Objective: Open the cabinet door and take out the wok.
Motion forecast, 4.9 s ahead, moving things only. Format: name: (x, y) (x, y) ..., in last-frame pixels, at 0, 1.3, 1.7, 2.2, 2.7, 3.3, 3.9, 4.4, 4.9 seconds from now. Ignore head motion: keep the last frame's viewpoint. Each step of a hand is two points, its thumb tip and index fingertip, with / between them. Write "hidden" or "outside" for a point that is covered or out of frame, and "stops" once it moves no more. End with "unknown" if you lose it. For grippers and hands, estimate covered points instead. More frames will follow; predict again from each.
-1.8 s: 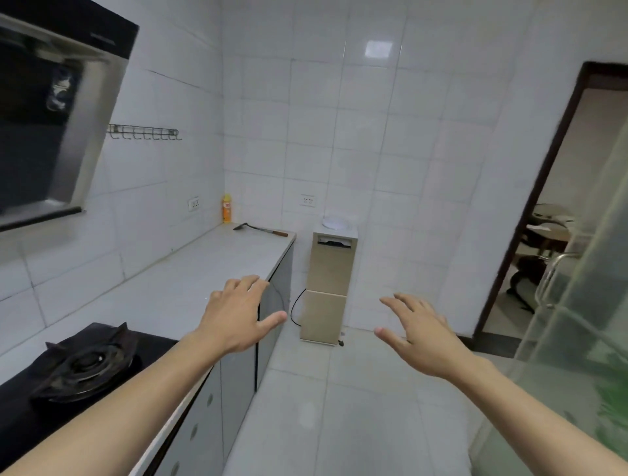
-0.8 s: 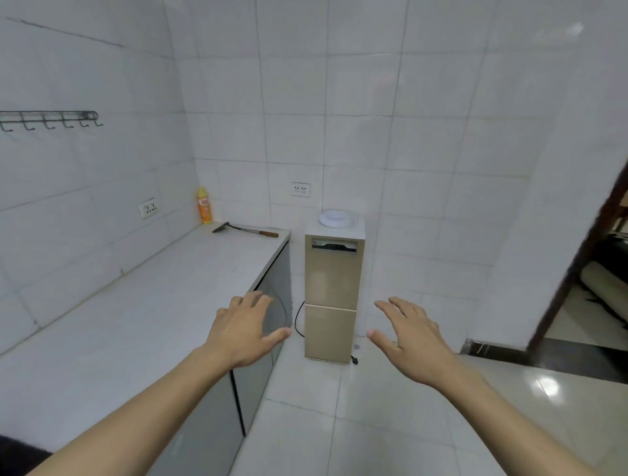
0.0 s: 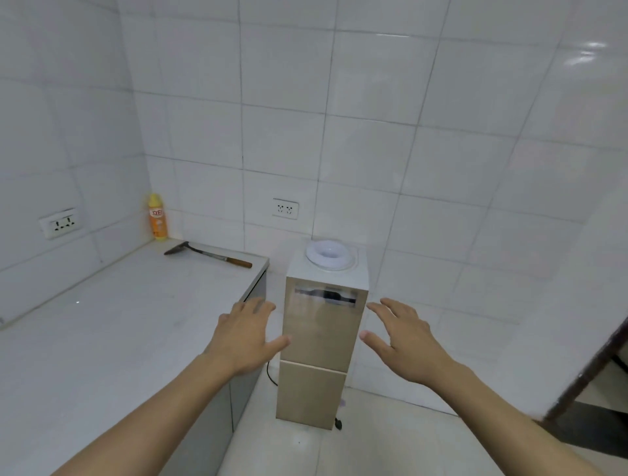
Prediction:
grey cabinet door with right hinges: (244, 395) (244, 395) (244, 395) (244, 395) (173, 379) (190, 383) (230, 378) (261, 362) (274, 354)
left hand: (290, 334)/(273, 303) (154, 357)/(117, 356) (141, 400)/(105, 405) (146, 439)/(118, 437) (140, 459)/(115, 442) (142, 462)/(119, 453) (169, 446)/(149, 427) (220, 386)/(207, 377) (231, 381)/(216, 371)
right hand: (363, 329)/(370, 301) (210, 311)/(204, 308) (184, 349)/(187, 352) (193, 368)/(181, 403) (177, 382)/(167, 417) (183, 421)/(190, 426) (246, 429)/(241, 402) (300, 395)/(281, 367) (299, 374)/(297, 343)

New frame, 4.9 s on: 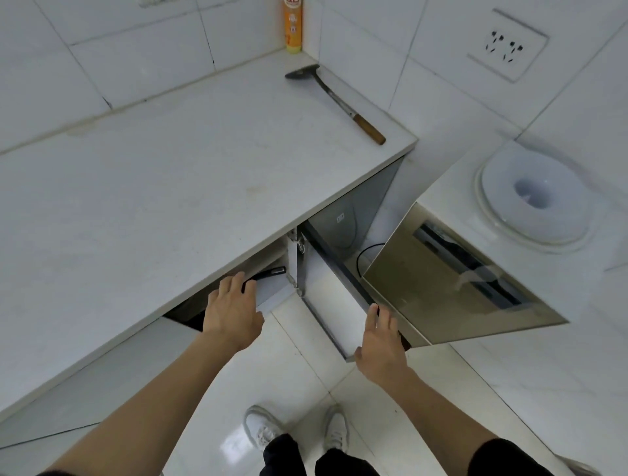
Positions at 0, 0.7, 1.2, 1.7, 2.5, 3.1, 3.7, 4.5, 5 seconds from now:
grey cabinet door with right hinges: (339, 297) (343, 297) (312, 281) stops
grey cabinet door with left hinges: (103, 388) (103, 388) (103, 388) (103, 388) (103, 388) (117, 387) (124, 390) (108, 415) (101, 442)
left hand: (260, 311)/(252, 284) (261, 319)/(251, 291) (221, 303)/(212, 272) (132, 325)/(113, 297) (128, 334)/(132, 340) (92, 351)/(137, 331) (151, 352)/(145, 364) (160, 471)/(115, 462) outside
right hand: (354, 345)/(376, 303) (367, 337)/(375, 295) (325, 300)/(337, 267) (196, 300)/(197, 265) (184, 314)/(160, 287) (187, 315)/(161, 289) (198, 319)/(169, 292) (125, 402)/(99, 393) (93, 463)/(60, 448)

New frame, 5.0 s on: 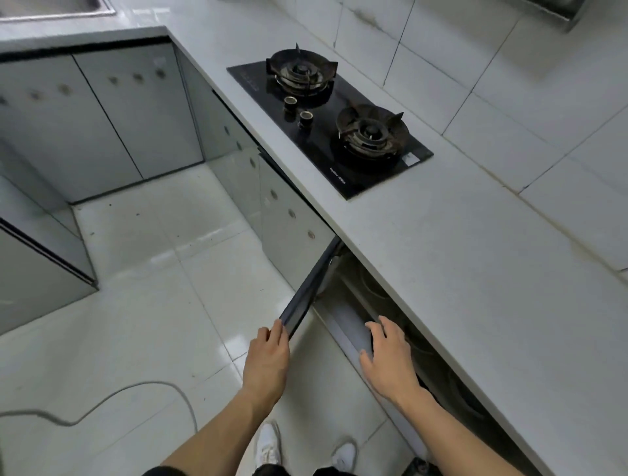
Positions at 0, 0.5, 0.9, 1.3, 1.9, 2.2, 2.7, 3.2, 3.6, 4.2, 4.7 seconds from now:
grey cabinet door with left hinges: (307, 292) (277, 292) (277, 286) (278, 283) (261, 267) stops
left hand: (258, 390)/(273, 350) (250, 328)/(240, 289) (250, 307)/(238, 283) (258, 309)/(244, 292) (325, 331)/(318, 297) (362, 359)/(361, 321) (382, 432)/(382, 388) (406, 400)/(409, 370) (382, 391)/(389, 370) (374, 383)/(384, 371) (375, 377)/(382, 367)
right hand: (362, 348)/(369, 321) (363, 316)/(372, 286) (373, 300)/(390, 268) (377, 300)/(392, 270) (442, 385)/(467, 355) (473, 428)/(498, 402) outside/(501, 473) (457, 465)/(480, 451) (410, 425)/(428, 418) (392, 398)/(409, 392) (397, 405)/(414, 398)

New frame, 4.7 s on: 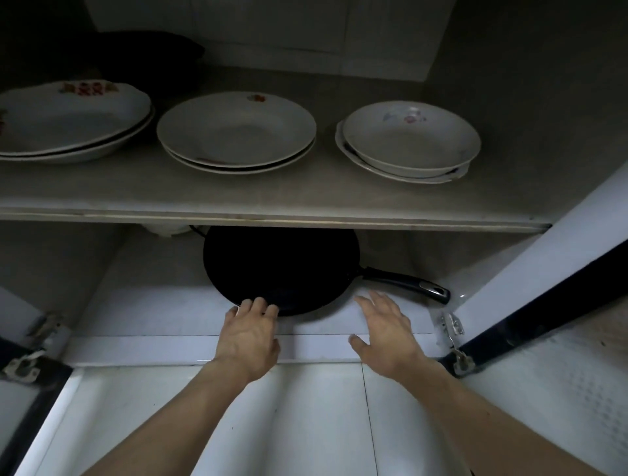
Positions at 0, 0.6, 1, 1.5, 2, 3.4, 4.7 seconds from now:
black wok: (282, 265) (263, 289) (262, 291) (262, 290) (252, 302) hidden hidden
left hand: (280, 335)/(277, 307) (215, 384)/(246, 368) (226, 360)/(229, 348) (229, 370)/(219, 365) (220, 372)/(216, 371) unknown
right hand: (351, 332)/(358, 291) (347, 337)/(347, 295) (370, 356)/(349, 327) (380, 357)/(345, 333) (393, 357)/(353, 332) unknown

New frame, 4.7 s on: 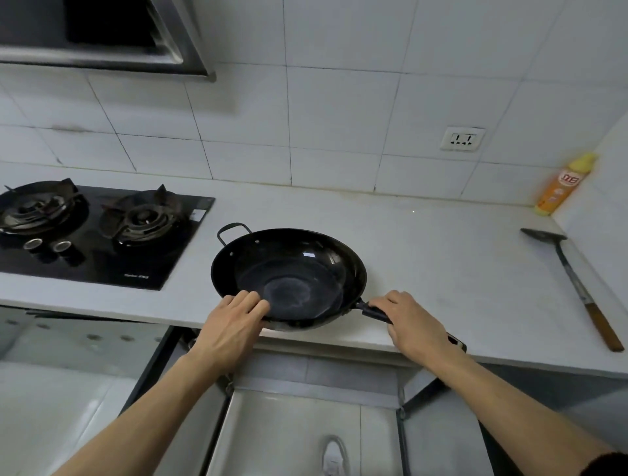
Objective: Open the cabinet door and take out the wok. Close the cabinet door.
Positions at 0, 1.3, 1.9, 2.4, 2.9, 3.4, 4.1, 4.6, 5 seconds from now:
black wok: (289, 279) (295, 240) stops
grey cabinet door with left hinges: (182, 422) (182, 422) (182, 422) (169, 418) (171, 416) (174, 424) (240, 367) (252, 347) (238, 339)
left hand: (261, 324)/(260, 316) (277, 296)/(275, 283) (180, 332)/(178, 323) (141, 415)/(127, 399) (123, 436)/(119, 423) (147, 411)/(151, 426) (221, 361)/(246, 368) (230, 341)/(262, 338) (237, 329)/(262, 335)
right hand: (395, 325)/(371, 306) (364, 290)/(363, 270) (278, 334)/(269, 317) (273, 362)/(269, 323) (272, 365)/(269, 323) (288, 360)/(288, 325) (326, 355)/(310, 323) stops

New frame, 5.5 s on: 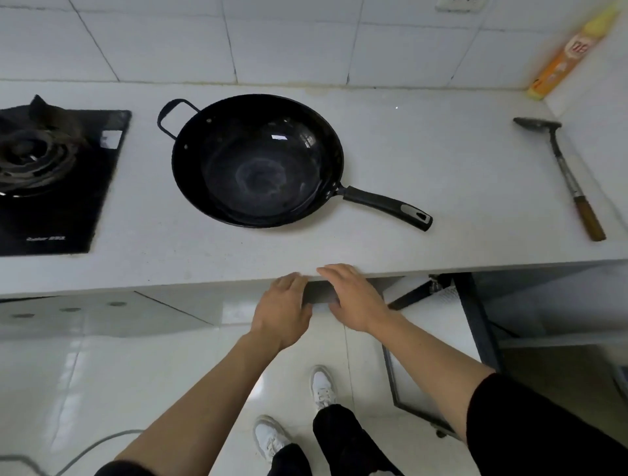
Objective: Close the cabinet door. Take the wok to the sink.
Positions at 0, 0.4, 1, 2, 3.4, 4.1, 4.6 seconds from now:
grey cabinet door with right hinges: (437, 343) (437, 343) (440, 365) (387, 312) (354, 299) stops
left hand: (307, 301)/(305, 274) (337, 304)/(339, 269) (333, 317)/(340, 273) (322, 309)/(337, 261) (259, 274)/(258, 249) (200, 195)/(201, 176) (220, 238)/(212, 222)
right hand: (331, 297)/(321, 266) (441, 340)/(452, 315) (461, 378)/(493, 358) (412, 322)/(371, 329) (320, 237)/(312, 243) (332, 201)/(336, 170) (349, 210)/(350, 189)

